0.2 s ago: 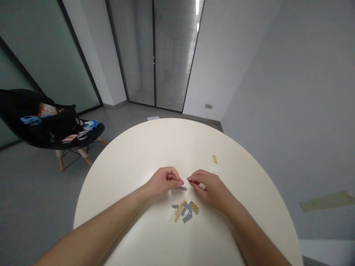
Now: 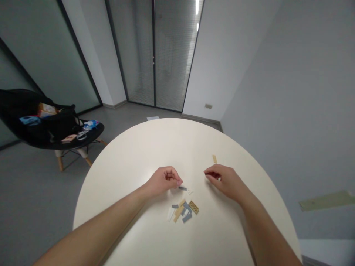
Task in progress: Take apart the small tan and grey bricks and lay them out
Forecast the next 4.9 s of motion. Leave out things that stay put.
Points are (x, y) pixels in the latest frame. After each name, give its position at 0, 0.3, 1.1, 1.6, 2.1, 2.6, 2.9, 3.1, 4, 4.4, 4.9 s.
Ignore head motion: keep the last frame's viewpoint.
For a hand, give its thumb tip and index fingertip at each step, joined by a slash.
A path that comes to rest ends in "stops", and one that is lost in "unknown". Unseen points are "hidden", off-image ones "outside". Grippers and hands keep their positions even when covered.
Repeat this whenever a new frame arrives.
small dark grey brick: (206, 174) (222, 181) (220, 184) stops
thin grey plate: (183, 188) (183, 188) (183, 188) (183, 187) (181, 180) (183, 179) (183, 178) (183, 178) (183, 175) (217, 156) (222, 161)
left hand: (182, 184)/(178, 181) (182, 184)/(178, 181) (180, 186)/(183, 181) (183, 189)/(183, 189) (180, 178)/(179, 184) (181, 177)/(180, 182) (182, 178)/(181, 184) (181, 177)/(180, 185) (181, 174)/(180, 178) (179, 174)/(180, 179) (179, 177)/(179, 182)
right hand: (209, 176)/(204, 176) (224, 182)/(222, 182) (225, 185)/(222, 186) (225, 185)/(221, 185) (217, 175)/(217, 179) (187, 183)/(184, 179) (185, 182)/(182, 182) (185, 184)/(182, 183) (190, 179)/(185, 178) (220, 161)/(219, 160) (225, 163)/(224, 164)

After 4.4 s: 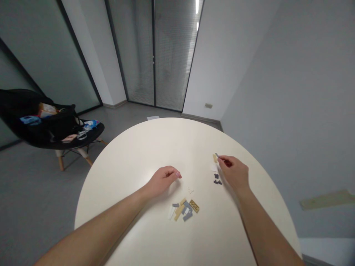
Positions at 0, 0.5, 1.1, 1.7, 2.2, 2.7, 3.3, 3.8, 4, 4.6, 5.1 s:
short grey plate: (175, 205) (175, 205) (175, 205) (176, 203) (181, 178) (181, 179) (188, 173) (193, 168) (218, 157) (223, 161) (222, 162)
left hand: (179, 173)/(180, 178) (179, 176)/(180, 181) (181, 191)/(183, 191) (177, 205)/(176, 205) (182, 181)/(179, 181) (182, 181)/(181, 180) (182, 182)/(180, 175) (181, 179)/(180, 175) (182, 180)/(180, 177) (184, 185)/(181, 182) (185, 188)/(182, 188)
right hand: (220, 160)/(219, 159) (225, 162)/(224, 163) (223, 161)/(224, 157) (223, 160)/(224, 157) (209, 165)/(205, 163) (185, 183)/(181, 179) (184, 186)/(177, 180) (198, 172)/(194, 170) (219, 160)/(219, 160) (224, 162)/(224, 163) (224, 164)/(224, 165)

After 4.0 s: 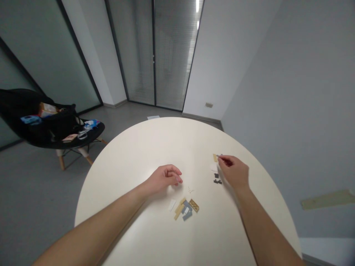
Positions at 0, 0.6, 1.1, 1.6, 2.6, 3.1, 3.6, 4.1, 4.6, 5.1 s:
short grey plate: (218, 157) (223, 160) (222, 161) (223, 163) stops
small grey brick: (184, 209) (184, 209) (184, 209) (184, 210) (184, 211) (184, 211) (186, 199) (180, 180) (183, 176) (183, 180)
left hand: (181, 180)/(180, 176) (184, 184)/(181, 182) (184, 188)/(182, 188) (186, 217)/(193, 210) (180, 216)/(188, 212) (182, 216)/(185, 213) (186, 200)/(187, 201) (183, 176)/(181, 182) (185, 180)/(184, 183) (185, 177)/(181, 185)
right hand: (219, 160)/(219, 159) (224, 162)/(224, 162) (224, 163)/(224, 164) (225, 165)/(224, 165) (228, 160)/(227, 161) (227, 157)/(226, 157) (220, 158)/(219, 158) (185, 184)/(179, 179) (185, 181)/(181, 175) (184, 184)/(181, 177)

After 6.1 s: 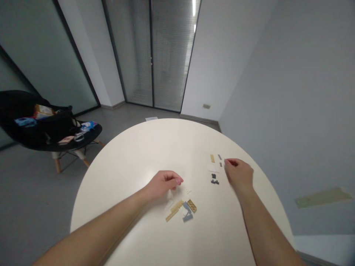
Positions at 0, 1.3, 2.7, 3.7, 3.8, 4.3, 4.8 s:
flat white plate: (169, 204) (169, 204) (178, 178) (180, 178) (185, 174) (223, 158) (224, 169)
left hand: (182, 181)/(181, 183) (183, 183)/(182, 186) (180, 183)/(177, 177) (182, 183)/(179, 176) (182, 184)/(180, 177) (183, 207)/(194, 206) (186, 208)/(190, 210)
right hand: (226, 161)/(226, 162) (223, 163)/(223, 165) (184, 184)/(182, 174) (184, 184)/(178, 175) (189, 179)/(182, 169) (223, 160)/(223, 157) (225, 171)/(225, 169)

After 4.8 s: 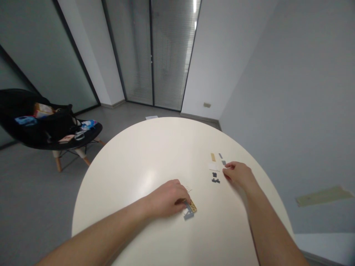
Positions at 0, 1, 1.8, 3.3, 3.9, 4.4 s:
grey wedge plate: (189, 207) (188, 193) (182, 180) hidden (226, 171) (227, 170)
left hand: (187, 207)/(191, 209) (184, 197)/(183, 195) (184, 184)/(180, 178) (182, 179)/(179, 178) stops
right hand: (226, 170)/(226, 168) (223, 159)/(223, 159) (186, 179)/(182, 177) unknown

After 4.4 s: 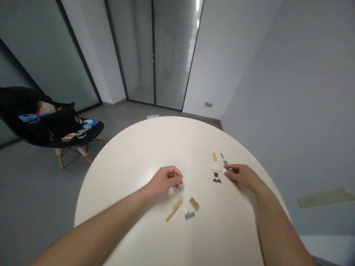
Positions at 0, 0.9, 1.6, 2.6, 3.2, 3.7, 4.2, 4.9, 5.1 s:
narrow tan plate: (177, 203) (179, 202) (179, 197) (184, 189) (186, 184) (196, 174) (228, 179) stops
long thin tan plate: (172, 214) (172, 214) (172, 214) (172, 214) (172, 214) (172, 214) (171, 214) (175, 200) (177, 197)
left hand: (184, 180)/(181, 179) (177, 205)/(185, 197) (175, 208)/(184, 196) (182, 194)/(187, 181) (183, 184)/(181, 181) (184, 193)/(183, 188) (177, 219)/(172, 211) (180, 204)/(177, 205) (185, 194)/(182, 194)
right hand: (226, 173)/(224, 168) (229, 169)/(227, 165) (211, 165)/(208, 165) (187, 186)/(180, 185) (185, 188)/(184, 188) (200, 177)/(198, 178) (231, 179)/(234, 185) (226, 175)/(237, 187) (214, 170)/(222, 180)

